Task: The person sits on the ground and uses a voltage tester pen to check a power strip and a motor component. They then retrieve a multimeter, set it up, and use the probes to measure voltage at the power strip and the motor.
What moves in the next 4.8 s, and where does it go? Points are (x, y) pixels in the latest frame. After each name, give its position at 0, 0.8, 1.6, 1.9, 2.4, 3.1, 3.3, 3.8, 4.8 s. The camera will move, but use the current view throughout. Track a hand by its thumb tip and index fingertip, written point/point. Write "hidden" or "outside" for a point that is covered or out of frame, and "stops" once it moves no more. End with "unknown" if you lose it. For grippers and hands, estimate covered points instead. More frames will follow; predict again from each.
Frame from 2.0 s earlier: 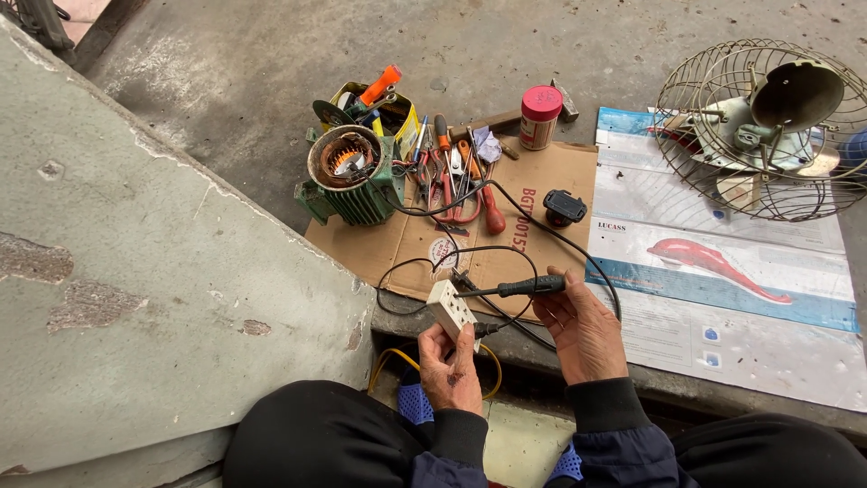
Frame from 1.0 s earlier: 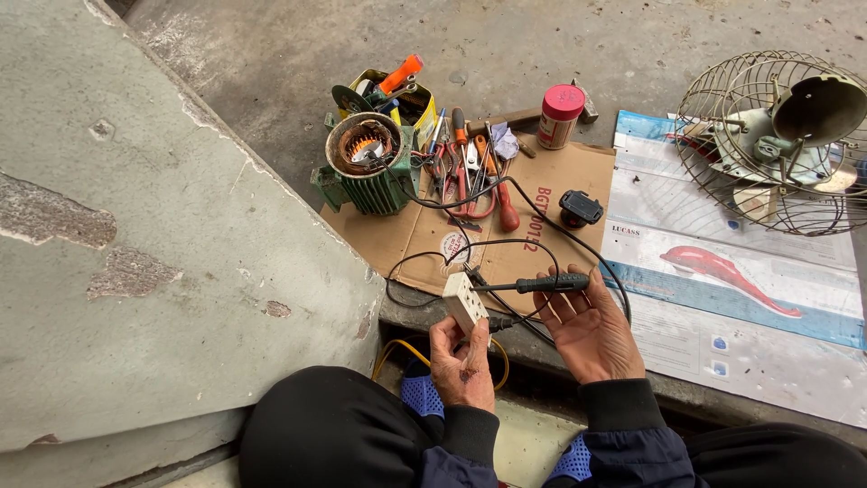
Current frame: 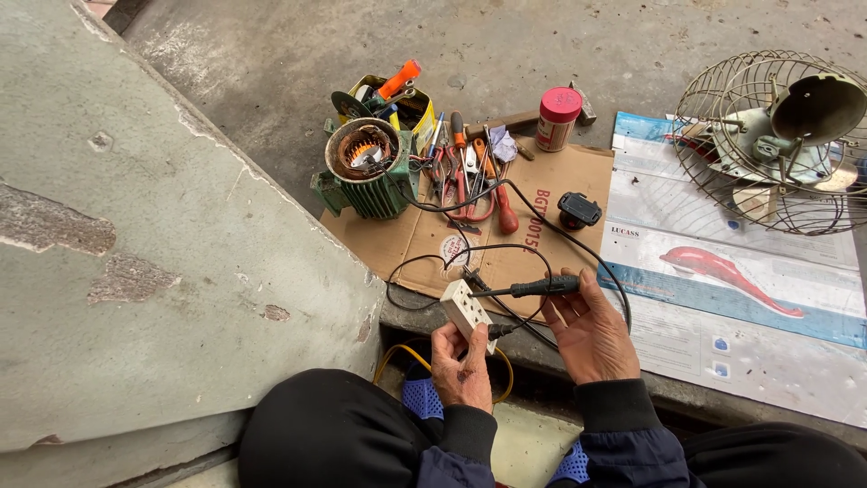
white power strip: (467, 313) (450, 316) (433, 286) (432, 287) (432, 285) (437, 292) (438, 290) (444, 288) (496, 310)
dark green-handled screwdriver tester: (528, 287) (570, 268) (564, 267) (562, 270) (555, 271) (547, 274) stops
black power cord with plug: (583, 245) (583, 245) (583, 245) (583, 245) (583, 245) (583, 245) (599, 250) (606, 249) (619, 302)
left hand: (480, 329)/(468, 325) (449, 326)/(441, 320) (432, 293)/(420, 293) (428, 295)/(416, 293) (430, 294)/(416, 291) (432, 297)/(417, 296) (433, 297)/(417, 296) (438, 293)/(428, 295) (451, 313)/(454, 291)
right hand: (586, 276)/(580, 279) (602, 281)/(606, 277) (587, 292)/(589, 280) (573, 296)/(586, 279) (563, 295)/(570, 284) (503, 310)/(510, 303) (505, 309)/(511, 302) (519, 298)/(524, 301) (549, 322)/(543, 319)

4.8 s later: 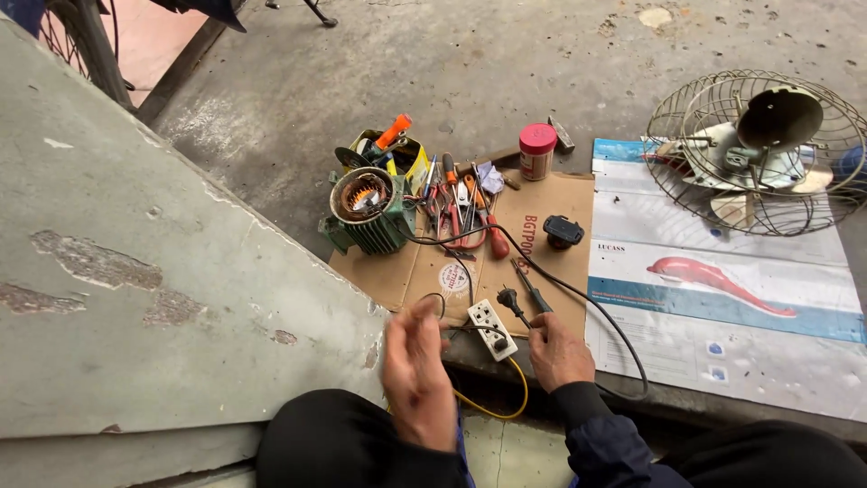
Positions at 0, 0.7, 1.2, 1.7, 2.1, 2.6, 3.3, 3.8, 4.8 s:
dark green-handled screwdriver tester: (534, 293) (534, 293) (534, 293) (528, 301) (543, 306) (546, 303) (546, 303) (555, 273) (565, 263)
black power cord with plug: (596, 306) (599, 295) (500, 323) (446, 353) (449, 366) (452, 372) (456, 378) (424, 342) (545, 254)
left hand: (427, 318)/(433, 301) (499, 296)/(491, 289) (476, 272)/(477, 270) (472, 281)/(469, 279) (477, 284)/(473, 283) (478, 286)/(475, 285) (480, 286)/(476, 285) (430, 270)/(433, 267) (448, 271)/(454, 256)
right hand: (537, 331)/(534, 330) (512, 284)/(508, 288) (585, 331)/(580, 317) (537, 326)/(547, 310) (545, 327)/(558, 326) (551, 323)/(559, 324) (552, 321)/(561, 323) (566, 299)/(586, 284) (583, 258)/(582, 275)

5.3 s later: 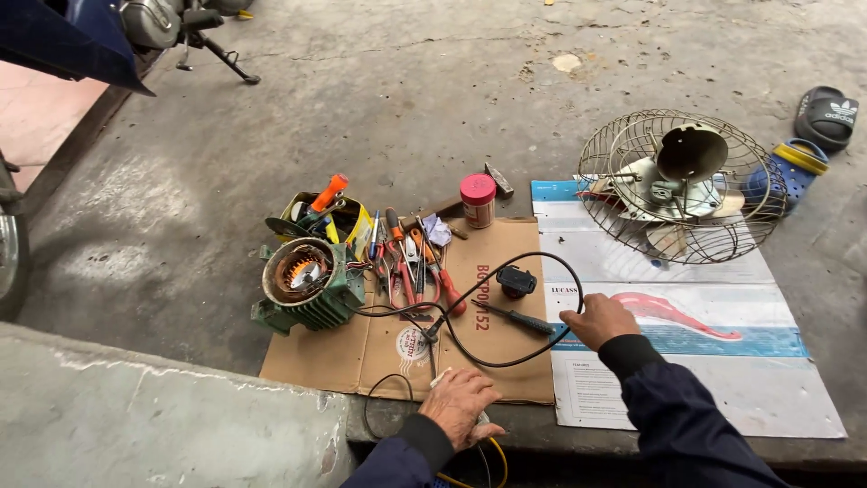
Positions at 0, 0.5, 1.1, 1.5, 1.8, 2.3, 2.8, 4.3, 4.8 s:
white power strip: (461, 404) (406, 378) (443, 366) (443, 366) (443, 366) (443, 366) hidden hidden hidden
black power cord with plug: (522, 305) (540, 307) (540, 307) (540, 307) (540, 307) (540, 307) hidden hidden hidden
left hand: (501, 432)/(499, 397) (448, 397)/(437, 362) (520, 286)/(510, 269) (572, 271)/(567, 263) (761, 404)/(724, 388) unknown
right hand: (565, 313)/(586, 323) (639, 367)/(631, 343) (627, 314)/(617, 302) (646, 292)/(639, 245) outside/(862, 303) unknown

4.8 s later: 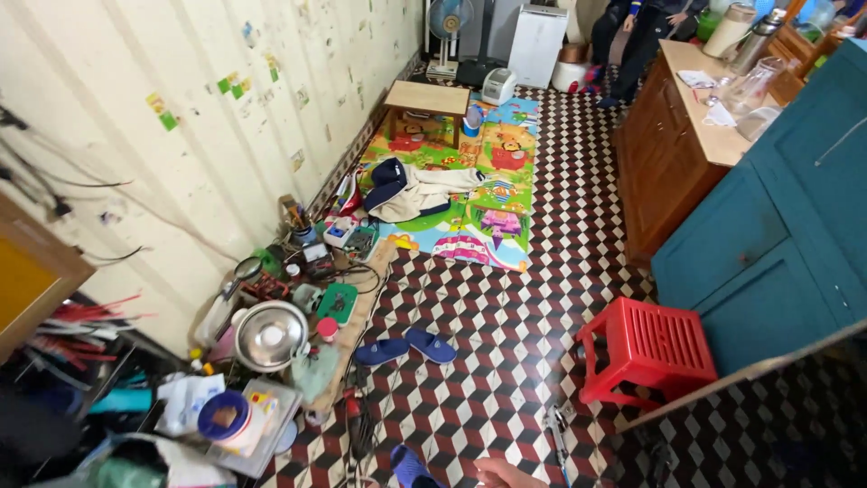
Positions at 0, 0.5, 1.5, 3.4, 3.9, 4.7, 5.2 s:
orange multimeter: (267, 281) (267, 281) (267, 281) (258, 280) (279, 268) (296, 244) (261, 230)
red and black test leads with probes: hidden hidden hidden (263, 286) (281, 269) (310, 232) (277, 214)

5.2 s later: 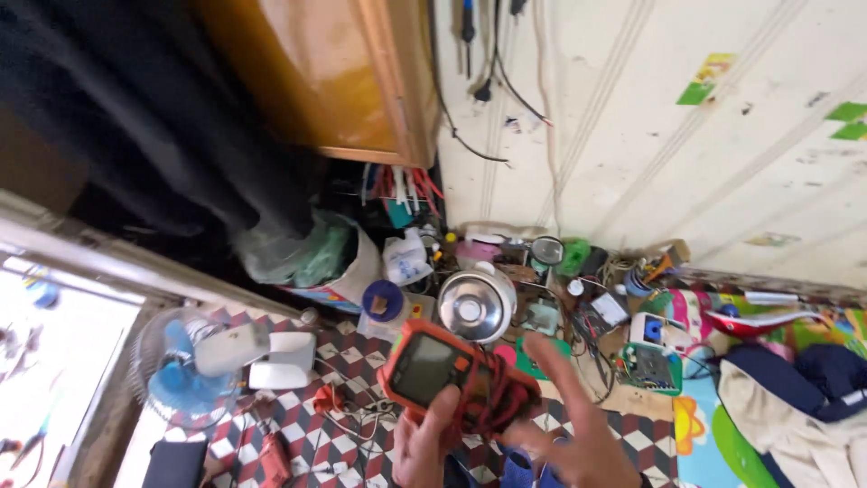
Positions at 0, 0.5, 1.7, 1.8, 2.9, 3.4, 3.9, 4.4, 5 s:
orange multimeter: (454, 381) (379, 403) outside outside outside outside outside outside outside
red and black test leads with probes: (494, 396) (422, 405) outside outside outside outside hidden hidden outside
left hand: (452, 389)/(449, 365) (384, 438)/(371, 384) outside outside outside outside outside outside outside
right hand: (515, 413)/(532, 335) outside/(400, 457) unknown

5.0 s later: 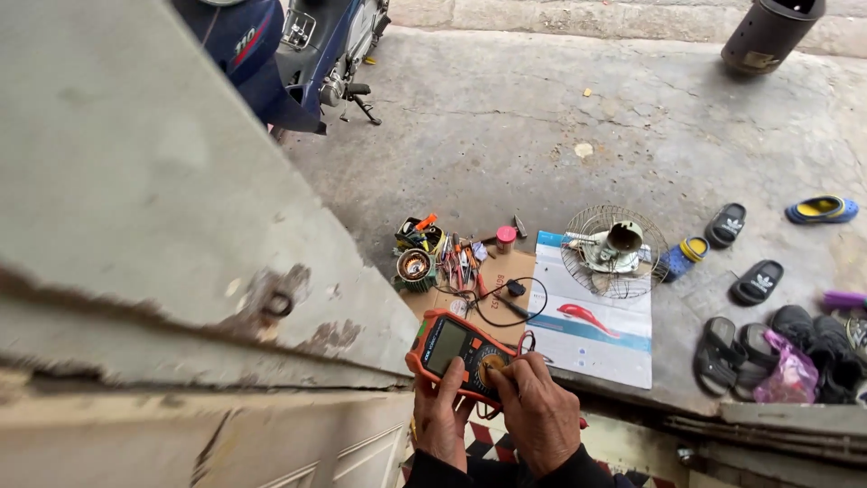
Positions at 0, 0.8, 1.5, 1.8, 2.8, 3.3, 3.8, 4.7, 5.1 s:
orange multimeter: (471, 361) (553, 246) (510, 233) (504, 268) (499, 312) (497, 317) (508, 328) (507, 328) (483, 289)
red and black test leads with probes: (526, 346) (580, 229) (537, 230) (549, 275) (588, 326) (554, 320) (547, 317) stops
left hand: (455, 362)/(426, 346) (555, 247)/(515, 245) (508, 235)/(487, 232) (486, 262)/(484, 260) (489, 300)/(485, 289) (488, 301)/(487, 298) (492, 311)/(506, 313) (502, 336)/(505, 326) (484, 303)/(484, 295)
right hand: (494, 370)/(508, 382) (577, 246)/(589, 256) (530, 231)/(530, 238) (549, 264)/(546, 264) (578, 309)/(577, 314) (517, 313)/(519, 303) (510, 329)/(509, 320) (525, 324)/(511, 322) (501, 359)/(503, 366)

